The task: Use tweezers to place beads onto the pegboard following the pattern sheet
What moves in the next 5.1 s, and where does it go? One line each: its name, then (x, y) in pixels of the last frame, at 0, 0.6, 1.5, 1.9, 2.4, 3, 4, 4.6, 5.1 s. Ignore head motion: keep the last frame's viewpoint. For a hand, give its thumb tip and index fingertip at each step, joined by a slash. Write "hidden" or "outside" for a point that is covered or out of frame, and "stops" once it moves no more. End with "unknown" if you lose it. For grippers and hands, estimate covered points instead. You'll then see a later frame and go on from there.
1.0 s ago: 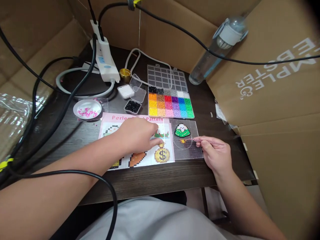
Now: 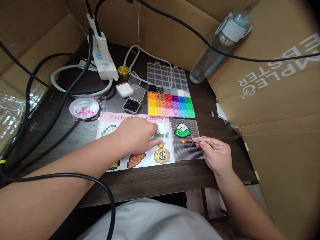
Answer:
pink tweezers: (204, 142) (204, 142) (213, 136) (213, 134) (213, 134) (214, 135) (215, 137) (204, 99) (168, 104)
right hand: (197, 142)/(195, 141) (197, 142)/(195, 141) (215, 132)/(213, 133) (217, 131)/(214, 132) (216, 130)/(214, 132) (217, 130)/(217, 132) (216, 128)/(213, 124) (199, 96)/(192, 99) (160, 103)/(158, 106)

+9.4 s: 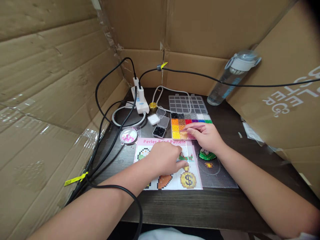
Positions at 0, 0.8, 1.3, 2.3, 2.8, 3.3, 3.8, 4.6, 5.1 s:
pink tweezers: (192, 128) (192, 128) (192, 128) (192, 128) (211, 122) (240, 164) (236, 165) (236, 165) (242, 152)
right hand: (186, 129)/(183, 130) (185, 129)/(182, 130) (185, 129)/(182, 131) (184, 129)/(182, 131) (203, 122)/(199, 123) (231, 162)/(225, 161) (228, 163)/(223, 160) (228, 163)/(222, 160) (233, 149)/(228, 147)

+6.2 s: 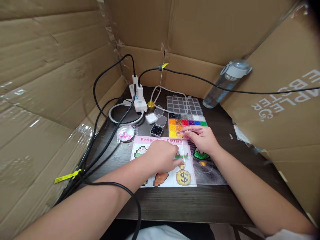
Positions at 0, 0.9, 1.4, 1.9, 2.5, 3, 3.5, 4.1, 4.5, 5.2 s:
pink tweezers: (189, 131) (194, 130) (232, 159) (228, 163) (228, 163) (228, 163) (233, 160) (228, 161) stops
right hand: (183, 132)/(180, 132) (187, 129)/(185, 129) (227, 156)/(221, 155) (221, 161)/(216, 160) (220, 161)/(215, 160) (222, 161)/(217, 159) (232, 158)/(226, 157) (222, 158)/(217, 157) stops

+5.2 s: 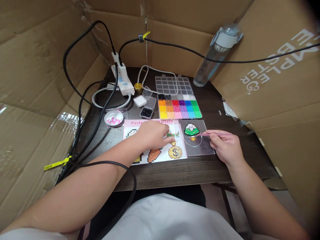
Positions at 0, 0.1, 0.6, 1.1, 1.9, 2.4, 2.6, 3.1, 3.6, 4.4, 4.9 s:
pink tweezers: (214, 135) (214, 134) (214, 132) (214, 133) (215, 132) (215, 132) (215, 132) (225, 119) (183, 95) (183, 97) (185, 97)
left hand: (173, 139)/(162, 137) (173, 139)/(162, 137) (171, 140)/(162, 138) (170, 140)/(160, 137) (170, 141)/(159, 137) stops
right hand: (208, 133)/(203, 134) (208, 132)/(204, 133) (210, 130)/(206, 132) (211, 130)/(207, 132) (213, 129)/(206, 132) (212, 129)/(207, 131) (212, 130)/(207, 133) (222, 116)/(215, 120) (177, 94)/(176, 97) stops

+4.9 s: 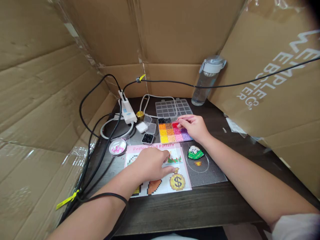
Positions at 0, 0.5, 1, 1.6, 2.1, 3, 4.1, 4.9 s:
pink tweezers: (185, 121) (181, 121) (181, 122) (182, 122) (183, 122) (184, 122) (184, 117) (179, 111)
right hand: (175, 118)/(176, 122) (175, 120)/(177, 126) (176, 122)/(178, 129) (176, 121)/(177, 126) (176, 121)/(178, 127) (177, 122)/(178, 124) (180, 116)/(181, 125) (171, 113)/(172, 114)

